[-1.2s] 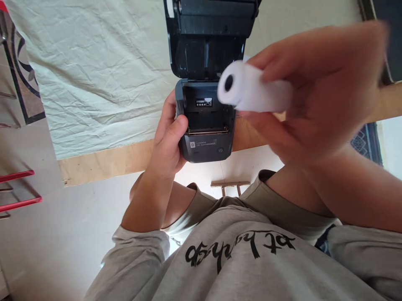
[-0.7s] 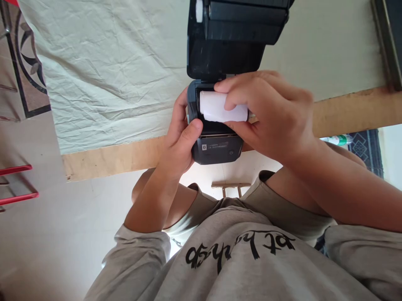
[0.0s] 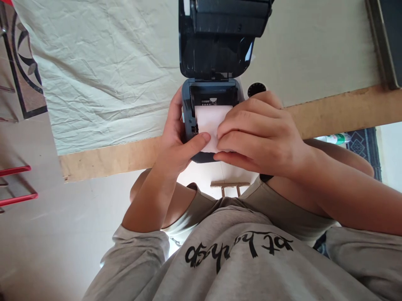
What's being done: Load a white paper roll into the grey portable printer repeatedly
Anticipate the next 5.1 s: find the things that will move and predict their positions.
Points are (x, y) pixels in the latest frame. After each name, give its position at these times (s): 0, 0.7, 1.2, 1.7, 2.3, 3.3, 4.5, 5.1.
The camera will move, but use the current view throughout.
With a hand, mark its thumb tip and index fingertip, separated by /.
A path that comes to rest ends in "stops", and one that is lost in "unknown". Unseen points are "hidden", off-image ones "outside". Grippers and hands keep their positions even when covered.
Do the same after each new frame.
white paper roll with narrow core: (214, 122) (219, 142) (220, 148) (217, 149) (219, 148) (218, 147) (219, 141) (217, 120)
left hand: (205, 139)/(191, 87) (210, 149)/(194, 94) (199, 132)/(208, 113) (203, 131)/(206, 110) (205, 124)/(206, 106) (174, 106)/(201, 109) (167, 98)/(204, 108) (182, 104)/(207, 111)
right hand: (215, 156)/(227, 149) (242, 114)/(239, 108) (221, 140)/(224, 97) (221, 132)/(218, 93) (223, 134)/(218, 91) (271, 120)/(230, 111) (231, 132)/(240, 100) (223, 113)/(224, 109)

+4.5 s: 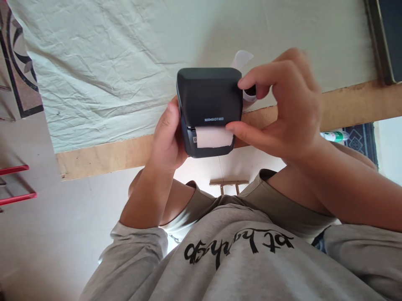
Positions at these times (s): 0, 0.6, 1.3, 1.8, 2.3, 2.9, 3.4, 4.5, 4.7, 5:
white paper roll with narrow core: (214, 136) (212, 115) (279, 78) (325, 52) (320, 51) (312, 49) stops
white paper roll with wide black core: (249, 94) (249, 94) (249, 94) (249, 94) (249, 94) (267, 95) (265, 90) (287, 64) hidden (213, 97)
left hand: (161, 92)/(200, 103) (175, 98)/(202, 107) (175, 101)/(202, 100) (179, 103)/(203, 108) (178, 104)/(202, 108) (176, 102)/(204, 104) (179, 102)/(203, 101) (176, 101)/(204, 104) (174, 101)/(206, 106) (178, 101)/(204, 107)
right hand: (226, 127)/(234, 94) (218, 108)/(220, 105) unknown

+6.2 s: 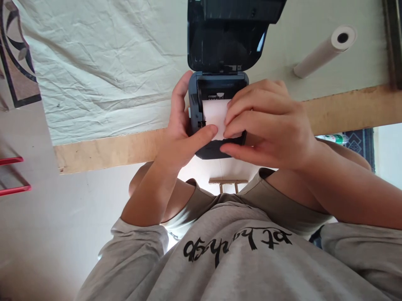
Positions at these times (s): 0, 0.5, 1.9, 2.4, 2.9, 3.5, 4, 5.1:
white paper roll with wide black core: (220, 115) (225, 119) (225, 139) (227, 138) (227, 125) (224, 110) hidden (269, 78)
left hand: (209, 128)/(195, 75) (216, 142)/(197, 76) (214, 116)/(216, 94) unknown

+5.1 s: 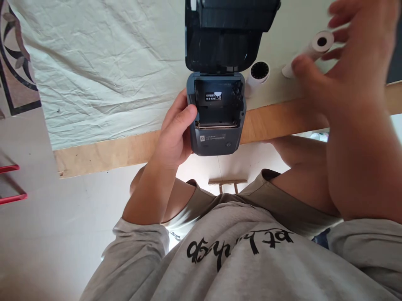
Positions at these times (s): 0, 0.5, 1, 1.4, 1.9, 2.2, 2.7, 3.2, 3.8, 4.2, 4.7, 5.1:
white paper roll with narrow core: (309, 54) (333, 29) (237, 88) (220, 108) (219, 116) (219, 118) (219, 142) (218, 145) (218, 139) (212, 141) (214, 110) (215, 112)
left hand: (192, 97)/(210, 91) (194, 96)/(210, 91) (193, 97)/(208, 92) (191, 101)/(207, 92) (216, 130)/(193, 70) (216, 141)/(194, 71) (202, 142)/(197, 86) (207, 129)/(202, 84) (170, 93)/(204, 95) (169, 93)/(200, 100) (181, 98)/(205, 90) (188, 108)/(208, 86)
right hand: (298, 72)/(324, 11) (320, 49)/(340, 5) (242, 105)/(247, 59) (231, 106)/(226, 115) (228, 142)/(232, 135) unknown

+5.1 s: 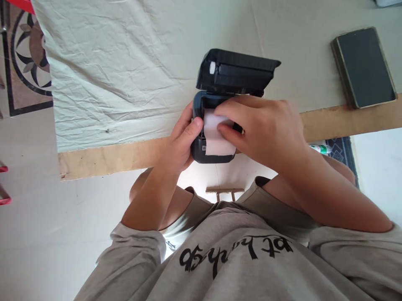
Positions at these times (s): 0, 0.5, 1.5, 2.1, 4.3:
white paper roll with narrow core: (218, 124) (331, 76) (300, 83) stops
white paper roll with wide black core: (254, 97) (254, 97) (253, 97) (255, 103) (221, 130)
left hand: (197, 121)/(214, 103) (192, 115)/(212, 104) (195, 113)/(215, 102) (196, 118)/(213, 104) (213, 143)/(202, 96)
right hand: (224, 124)/(221, 119) (332, 61)/(278, 70) (246, 114)/(247, 86) (255, 108)/(242, 92) unknown

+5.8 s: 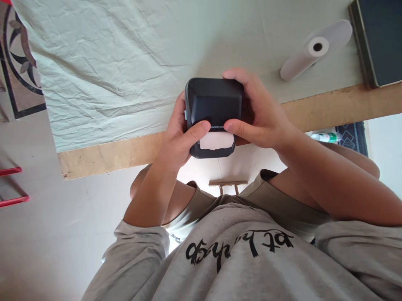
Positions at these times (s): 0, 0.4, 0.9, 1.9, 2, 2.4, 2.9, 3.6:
white paper roll with wide black core: (216, 140) (215, 144) (216, 142) (216, 113) (218, 113) (216, 121) (231, 105) (249, 87)
left hand: (205, 121)/(203, 95) (171, 100)/(201, 104) (168, 94)/(201, 106) (190, 104)/(207, 90) (190, 105)/(208, 89) (193, 112)/(210, 96) (186, 105)/(205, 92) (187, 114)/(207, 96)
right hand: (224, 130)/(220, 81) (231, 133)/(220, 81) (231, 131)/(220, 81) (266, 58)/(271, 65) unknown

